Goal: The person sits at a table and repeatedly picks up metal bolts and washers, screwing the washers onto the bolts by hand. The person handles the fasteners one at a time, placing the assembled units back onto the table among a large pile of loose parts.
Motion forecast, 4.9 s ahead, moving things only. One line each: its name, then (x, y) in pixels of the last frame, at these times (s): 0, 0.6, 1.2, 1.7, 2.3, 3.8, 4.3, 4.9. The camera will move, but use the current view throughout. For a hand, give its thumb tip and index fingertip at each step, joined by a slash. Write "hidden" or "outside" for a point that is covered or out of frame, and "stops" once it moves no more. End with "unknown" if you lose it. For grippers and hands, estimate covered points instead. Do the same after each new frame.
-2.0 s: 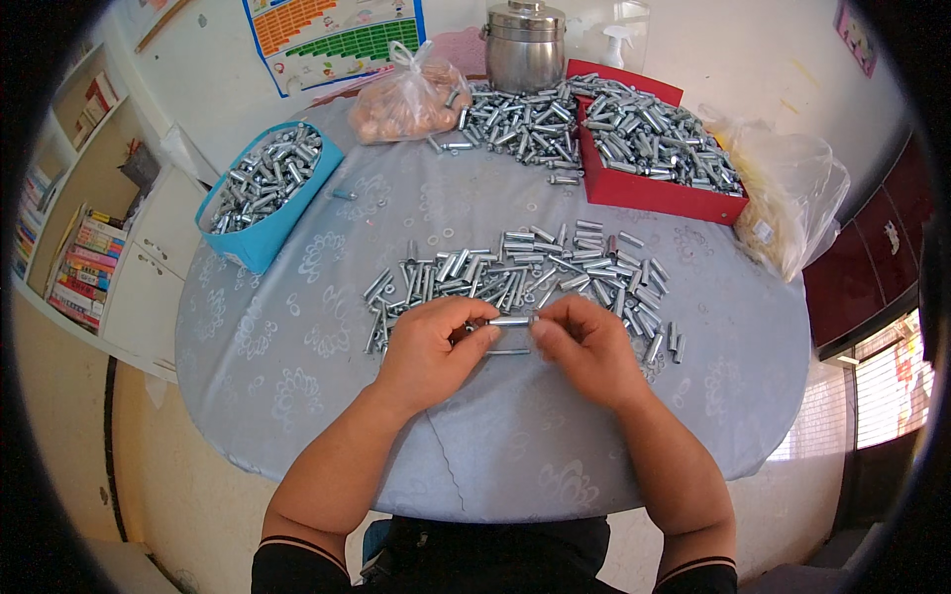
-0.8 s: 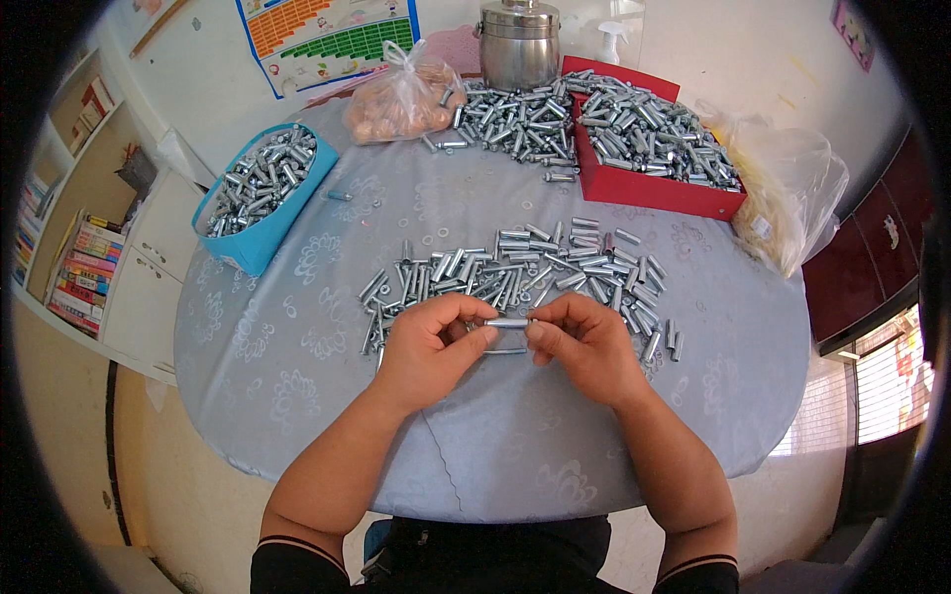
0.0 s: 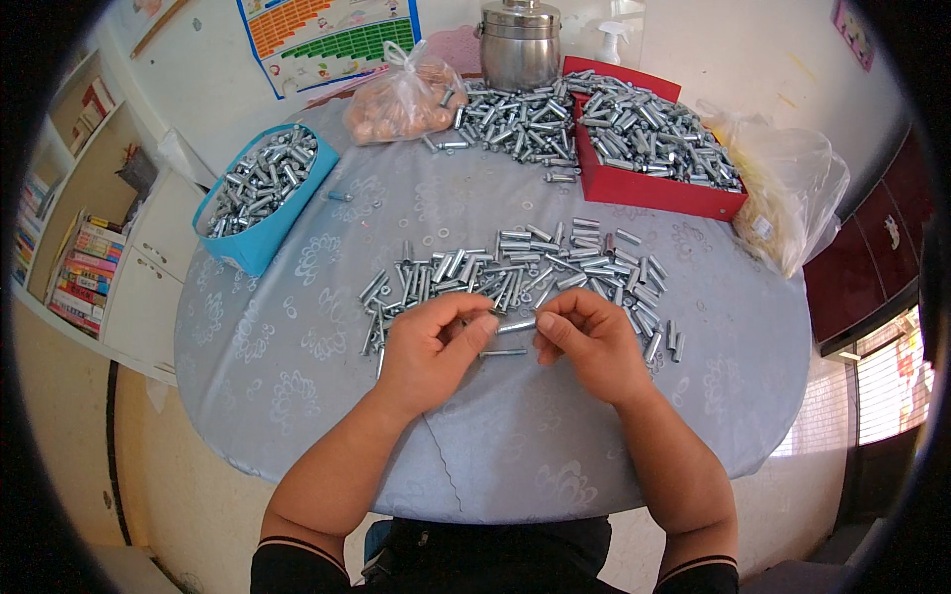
silver bolt: hidden hidden hidden hidden hidden (496, 303) (499, 313) (452, 284)
silver metal sleeve: hidden hidden hidden hidden hidden (542, 293) (506, 312) (456, 282)
left hand: (485, 323)/(486, 307) (432, 283)/(434, 269) (488, 362)/(488, 345) (408, 322)/(402, 314) (441, 339)/(438, 335) (469, 313)/(470, 309) (478, 324)/(485, 304) (444, 292)/(450, 274)
right hand: (538, 324)/(537, 325) (585, 283)/(560, 267) (629, 260)/(610, 269) (612, 268)/(596, 278) (602, 272)/(589, 283) (554, 299)/(557, 280) (529, 323)/(526, 305) (549, 308)/(549, 302)

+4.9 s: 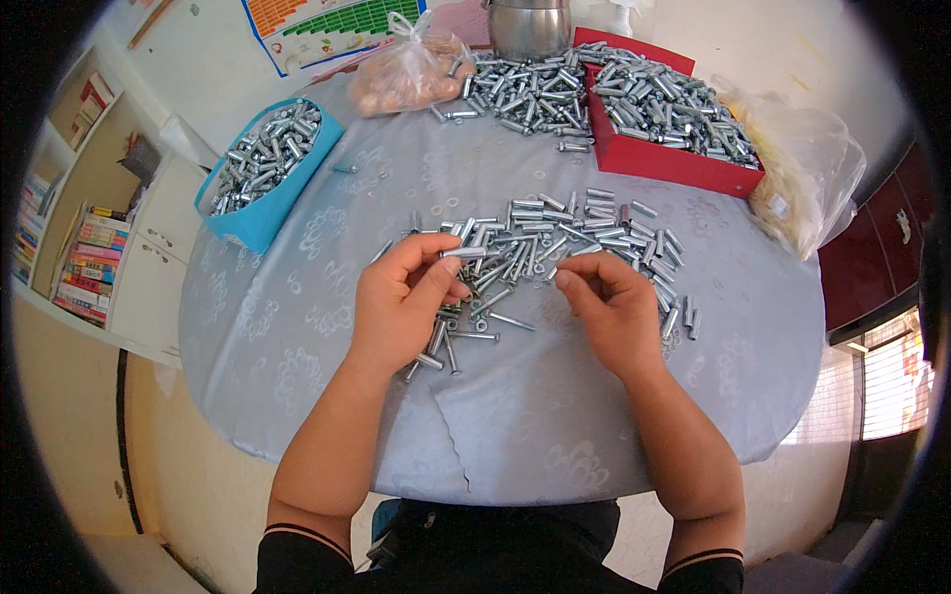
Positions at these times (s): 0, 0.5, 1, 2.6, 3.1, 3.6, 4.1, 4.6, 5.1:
silver bolt: (461, 254) (454, 248) (452, 243) (586, 333) (591, 339) (595, 351) (579, 329) stops
silver metal sleeve: (465, 252) (459, 248) (455, 242) (588, 333) (591, 339) (595, 351) (579, 329) stops
thin silver bolt: (511, 321) (511, 321) (527, 310) (621, 346) stops
small metal washer: hidden hidden hidden hidden (626, 343) (618, 353) (600, 331) stops
left hand: (452, 263)/(459, 244) (446, 258)/(453, 239) (438, 252)/(445, 234) (571, 340)/(582, 322) (574, 349)/(585, 331) (580, 358)/(589, 343) (562, 336)/(574, 318) (561, 334)/(571, 316) (568, 339)/(577, 322)
right hand: (562, 280)/(562, 274) (546, 308)/(543, 297) (549, 318)/(554, 310) (643, 351)/(641, 340) (633, 355)/(639, 343) (619, 362)/(626, 351) (677, 337)/(680, 325) (650, 342)/(653, 339) (624, 340)/(624, 334)

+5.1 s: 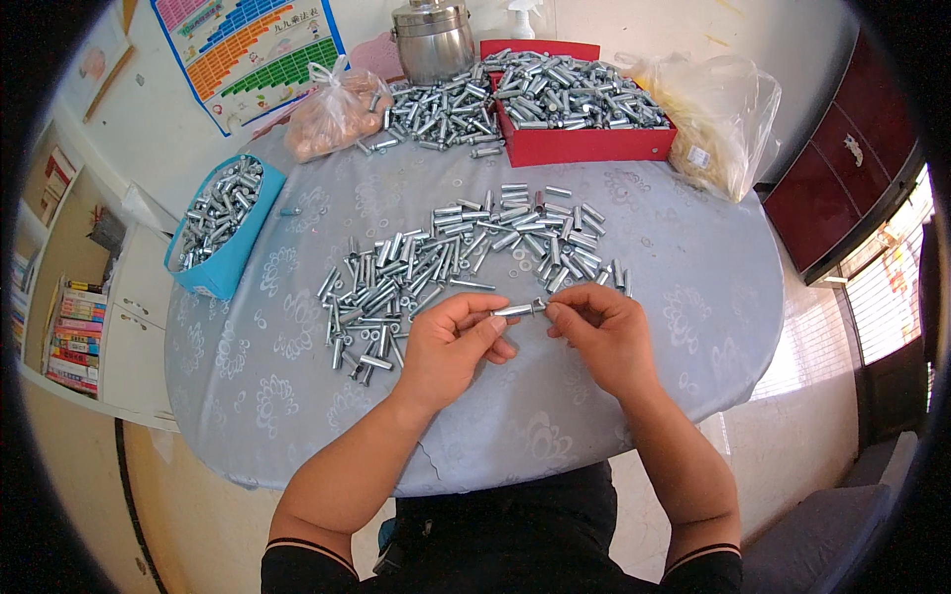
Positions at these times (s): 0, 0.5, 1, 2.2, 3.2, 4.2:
silver bolt: (514, 310) (516, 309) (520, 314) (396, 264) (405, 270) (433, 283)
silver metal sleeve: (514, 310) (516, 309) (520, 314) (396, 264) (405, 270) (433, 283)
small metal washer: (533, 307) (535, 308) (538, 309) hidden hidden (451, 278)
left hand: (499, 320)/(506, 304) (500, 321)/(508, 304) (503, 322)/(513, 309) (374, 272)/(387, 255) (389, 278)/(398, 261) (414, 292)/(423, 276)
right hand: (554, 311)/(554, 306) (548, 319)/(551, 310) (549, 316)/(548, 304) (609, 251)/(600, 250) (476, 265)/(484, 258) (463, 284)/(462, 275)

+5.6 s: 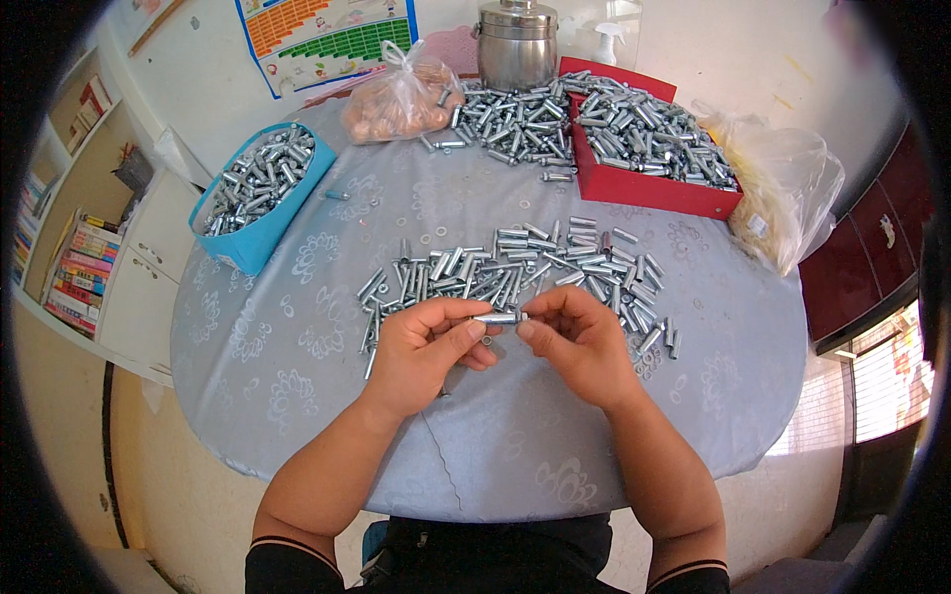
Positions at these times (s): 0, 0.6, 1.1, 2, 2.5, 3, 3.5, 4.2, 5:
silver metal sleeve: (496, 318) (498, 319) (496, 321) (500, 324) (486, 268) (472, 211) (459, 156) stops
silver bolt: hidden hidden hidden hidden hidden (478, 328) (483, 323) (488, 326) (500, 324)
left hand: (477, 324)/(488, 307) (478, 325)/(488, 308) (479, 326)/(490, 310) (484, 334)/(492, 316) (461, 311)/(468, 294) (436, 297)/(443, 287) (485, 333)/(480, 318) (475, 318)/(475, 293) (481, 321)/(485, 303)
right hand: (530, 317)/(530, 318) (525, 325)/(525, 324) (523, 323)/(522, 324) (526, 318)/(523, 316) (597, 258)/(581, 226) (616, 262)/(598, 253) (669, 250)/(655, 247) (624, 333)/(617, 325) (547, 347)/(541, 329)

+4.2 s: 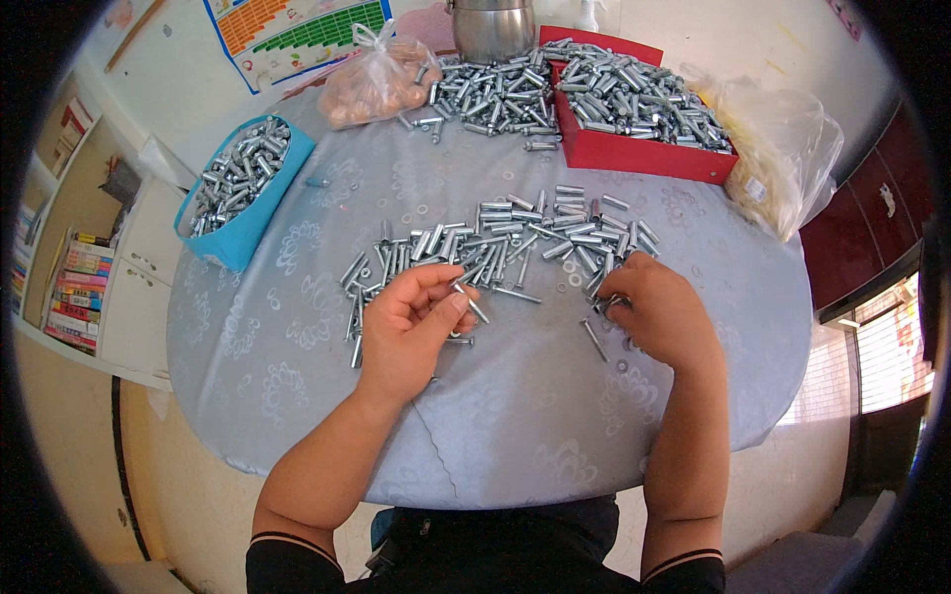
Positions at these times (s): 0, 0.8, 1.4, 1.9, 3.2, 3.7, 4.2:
silver bolt: (471, 304) (483, 302) (482, 296) (482, 299) (500, 295) (421, 259) (460, 283)
silver metal sleeve: hidden hidden (511, 295) (488, 300) (501, 295) (423, 258) (462, 282)
left hand: (458, 297)/(458, 271) (464, 300)/(467, 281) (461, 300)/(466, 284) (456, 293)/(463, 278) (478, 316)/(484, 284) (404, 271)/(411, 250) (440, 291)/(448, 272)
right hand: (619, 306)/(611, 297) (535, 324)/(529, 305) (536, 297)/(532, 289) (535, 296)/(535, 289) (540, 287)/(541, 277) (593, 245)/(592, 240) (581, 285)/(589, 276)

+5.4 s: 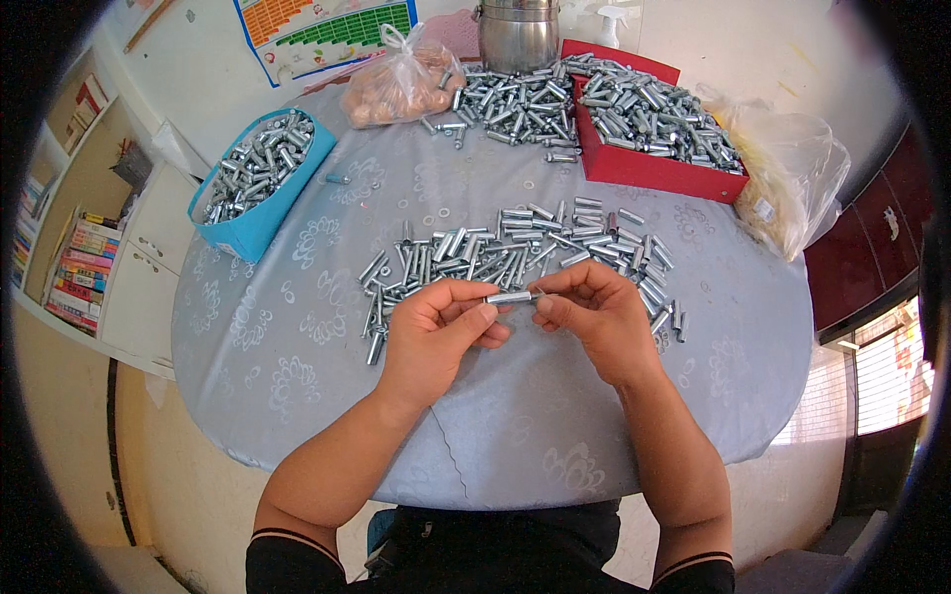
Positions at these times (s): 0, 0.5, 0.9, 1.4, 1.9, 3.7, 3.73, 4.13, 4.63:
silver bolt: (510, 297) (504, 294) (502, 291) (469, 271) (479, 278) (452, 259) (452, 259) (478, 277) (497, 292)
silver metal sleeve: (510, 297) (504, 294) (502, 291) (469, 271) (479, 278) (452, 259) (452, 259) (478, 277) (497, 292)
left hand: (487, 308)/(495, 290) (481, 304)/(487, 286) (477, 300)/(486, 285) (446, 281)/(453, 264) (457, 289)/(464, 272) (427, 270)/(438, 255) (427, 270)/(438, 255) (453, 285)/(462, 269) (473, 299)/(482, 282)
right hand: (544, 301)/(546, 289) (544, 293)/(538, 292) (536, 297)/(531, 288) (507, 332)/(507, 321) (505, 329)/(504, 322) (508, 338)/(484, 324) (505, 337)/(480, 324) (516, 319)/(510, 302) (528, 303)/(535, 285)

